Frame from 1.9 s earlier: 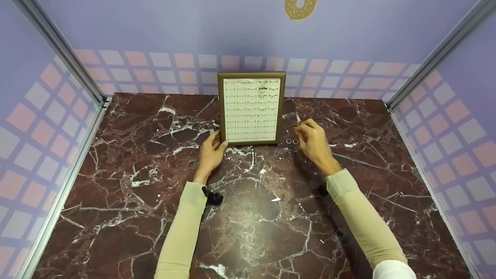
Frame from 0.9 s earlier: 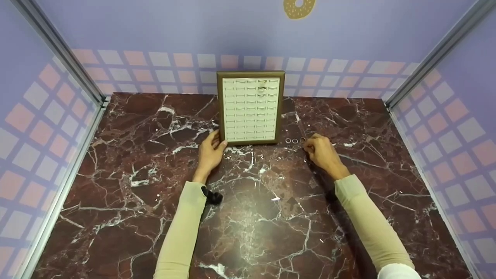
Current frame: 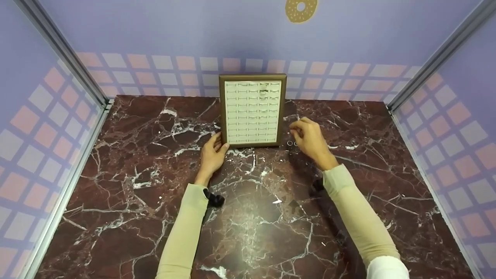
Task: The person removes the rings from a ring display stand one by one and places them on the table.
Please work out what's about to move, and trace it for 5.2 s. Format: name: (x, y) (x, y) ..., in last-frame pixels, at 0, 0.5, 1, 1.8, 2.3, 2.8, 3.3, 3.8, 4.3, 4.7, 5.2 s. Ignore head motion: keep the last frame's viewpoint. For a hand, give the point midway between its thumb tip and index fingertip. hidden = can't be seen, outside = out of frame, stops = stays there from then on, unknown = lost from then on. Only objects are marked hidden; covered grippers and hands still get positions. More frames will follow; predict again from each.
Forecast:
slim metal ring: (263, 97) (263, 97) (263, 97) (263, 96) (264, 99) (276, 114) (287, 130) (292, 144) (292, 154) stops
right hand: (289, 126) (275, 108) (262, 99) (261, 97) (264, 99) (275, 113) (286, 128) (291, 143) (292, 152) stops

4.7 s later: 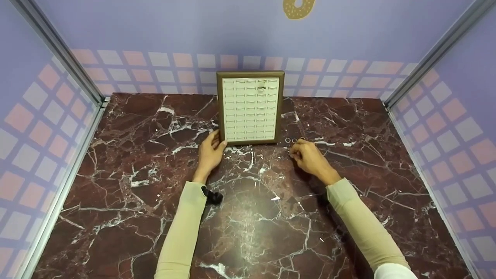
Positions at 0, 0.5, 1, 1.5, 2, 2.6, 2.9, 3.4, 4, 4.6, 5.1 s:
dark wide ring: (261, 88) (261, 88) (261, 88) (261, 88) (261, 88) (261, 88) (261, 88) (263, 89) (274, 100) (283, 125) (293, 141)
right hand: (289, 152) (288, 150) (282, 124) (270, 101) (260, 90) (259, 87) (259, 86) (261, 88) (272, 99) (282, 122) (292, 139)

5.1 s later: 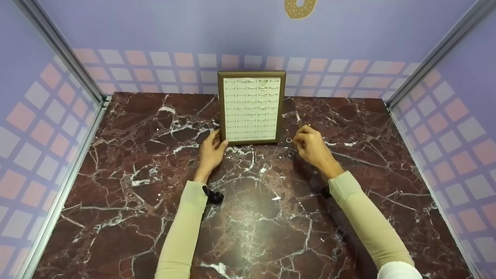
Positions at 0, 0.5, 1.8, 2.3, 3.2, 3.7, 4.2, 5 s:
dark wide ring: (294, 141) (297, 151) stops
right hand: (293, 139) (297, 149) (287, 132) (278, 107) (266, 87) (264, 80) (262, 79) (267, 82)

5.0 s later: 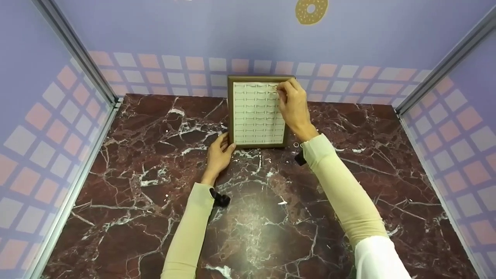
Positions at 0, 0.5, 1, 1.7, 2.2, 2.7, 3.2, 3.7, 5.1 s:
gold ring: (275, 88) (278, 91) (282, 95) (291, 102) (297, 106) (301, 112) (305, 116) (306, 117) (308, 122)
right hand: (276, 87) (280, 90) (283, 93) (292, 100) (298, 105) (302, 110) (305, 114) (307, 115) (308, 121)

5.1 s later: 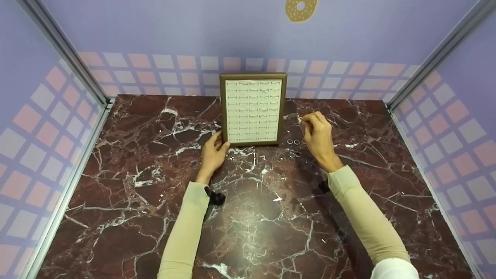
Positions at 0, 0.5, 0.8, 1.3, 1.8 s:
gold ring: (301, 119) (302, 122) (303, 125) (303, 135) (306, 144)
right hand: (300, 117) (302, 120) (303, 123) (304, 134) (306, 143)

